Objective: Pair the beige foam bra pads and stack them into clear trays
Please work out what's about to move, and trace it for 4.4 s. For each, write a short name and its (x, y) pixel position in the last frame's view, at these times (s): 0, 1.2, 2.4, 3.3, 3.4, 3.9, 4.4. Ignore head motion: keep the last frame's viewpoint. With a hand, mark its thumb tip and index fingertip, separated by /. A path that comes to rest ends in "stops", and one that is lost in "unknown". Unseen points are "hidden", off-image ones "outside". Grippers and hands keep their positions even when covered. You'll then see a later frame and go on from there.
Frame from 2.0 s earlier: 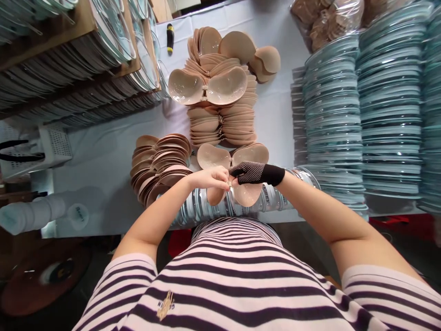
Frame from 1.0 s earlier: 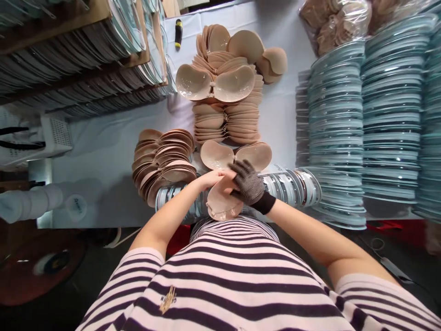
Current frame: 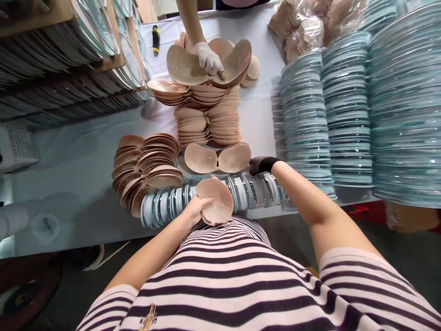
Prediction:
beige foam bra pad pair: (215, 201) (211, 202) (223, 215) (254, 205) (255, 204) (302, 203) (292, 220)
small printed label card: hidden hidden hidden (253, 205) (256, 206) (299, 206) (288, 224)
left hand: (215, 200)/(212, 192) (211, 198)/(210, 191) (222, 214)/(226, 209) (252, 204)/(255, 197) (257, 203)/(255, 195) (278, 198)/(280, 193) (270, 196)/(279, 191)
right hand: (253, 173)/(245, 166) (256, 151)/(257, 152) (233, 202)/(227, 194) (261, 202)/(260, 207) (263, 202)/(263, 204) (307, 215)/(307, 205) (298, 232)/(301, 222)

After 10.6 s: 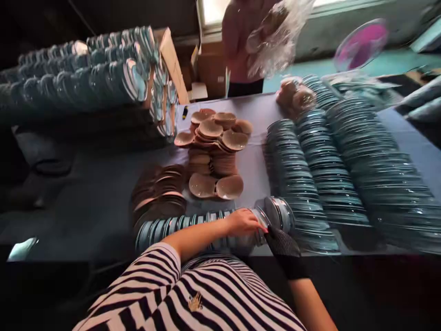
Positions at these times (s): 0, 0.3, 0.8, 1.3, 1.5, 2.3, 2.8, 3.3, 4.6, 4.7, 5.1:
beige foam bra pad pair: (216, 187) (216, 187) (216, 187) (216, 187) (216, 187) (217, 190) (218, 189) (216, 193) (215, 198) stops
left hand: (259, 236)/(262, 234) (206, 220)/(210, 219) (186, 205)/(186, 204) (185, 206)/(189, 201) (187, 204)/(189, 192) (194, 209)/(194, 207) (205, 194)/(207, 193) (211, 195)/(213, 193) (211, 197)/(213, 200) (212, 196)/(212, 201) (215, 192)/(214, 197)
right hand: (264, 225)/(263, 226) (226, 214)/(224, 214) unknown

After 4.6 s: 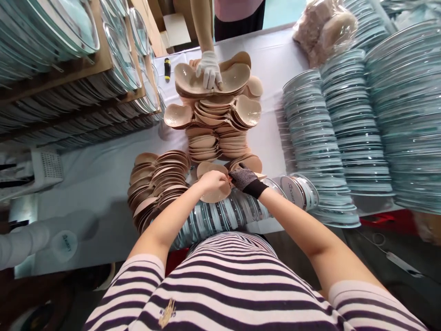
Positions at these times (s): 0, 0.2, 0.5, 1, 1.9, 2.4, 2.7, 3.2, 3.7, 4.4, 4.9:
beige foam bra pad pair: (229, 182) (231, 185) (232, 184) (231, 187) (231, 203) (229, 208) (228, 207) (229, 212) (225, 239) (223, 242) (227, 242)
left hand: (226, 183)/(228, 186) (227, 182)/(227, 186) (230, 177)/(228, 181) (229, 180)/(228, 184) (228, 195)/(228, 199) (227, 194)/(226, 203) (228, 194)/(228, 200) (225, 210)/(226, 210) (219, 234)/(219, 237) (218, 235)/(215, 239) (223, 232)/(222, 237)
right hand: (231, 179)/(229, 179) (231, 179)/(229, 180) (232, 173)/(230, 175) (232, 177)/(229, 178) (236, 190)/(232, 192) (234, 193)/(232, 197) (232, 194)/(231, 197) (235, 200)/(233, 204) (227, 230)/(230, 234) (224, 230)/(225, 232) (229, 224)/(228, 227)

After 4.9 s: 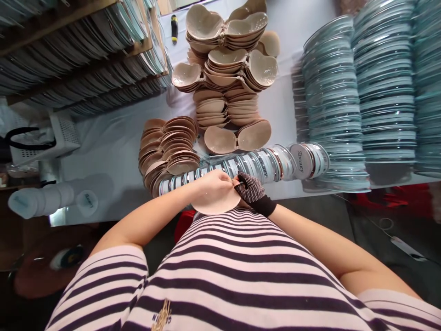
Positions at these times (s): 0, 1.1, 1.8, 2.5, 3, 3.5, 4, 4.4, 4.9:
beige foam bra pad pair: (233, 198) (241, 207) (237, 211) (221, 188) (216, 197) (213, 176) (203, 157) stops
small printed label card: hidden hidden hidden hidden hidden (216, 142) (208, 157) (219, 153) (209, 154)
left hand: (229, 186)/(229, 192) (233, 203)/(224, 205) (232, 211)/(231, 213) (209, 175)/(210, 167) unknown
right hand: (235, 180)/(234, 184) (240, 185)/(239, 188) (235, 209)/(236, 208) (240, 179)/(235, 167) (201, 177)/(199, 175) (219, 140)/(217, 138) (214, 160)/(212, 159) (218, 152)/(216, 150) (209, 148)/(210, 150)

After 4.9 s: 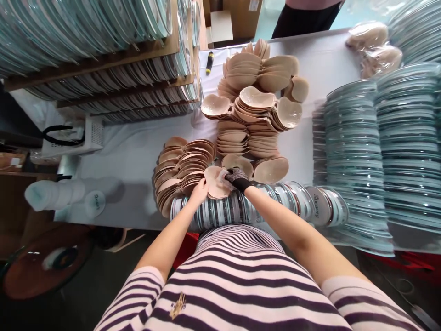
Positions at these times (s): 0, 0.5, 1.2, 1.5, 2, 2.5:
beige foam bra pad pair: (217, 182) (220, 174) (346, 245) (310, 240) (307, 238) (302, 237)
small printed label card: (224, 179) (227, 188) (264, 214) (279, 224) (302, 241) hidden
right hand: (225, 174)/(225, 175) (227, 181)/(229, 158) (356, 262)/(358, 248) (319, 255)/(316, 242) (315, 252)/(315, 242) (308, 250)/(313, 240)

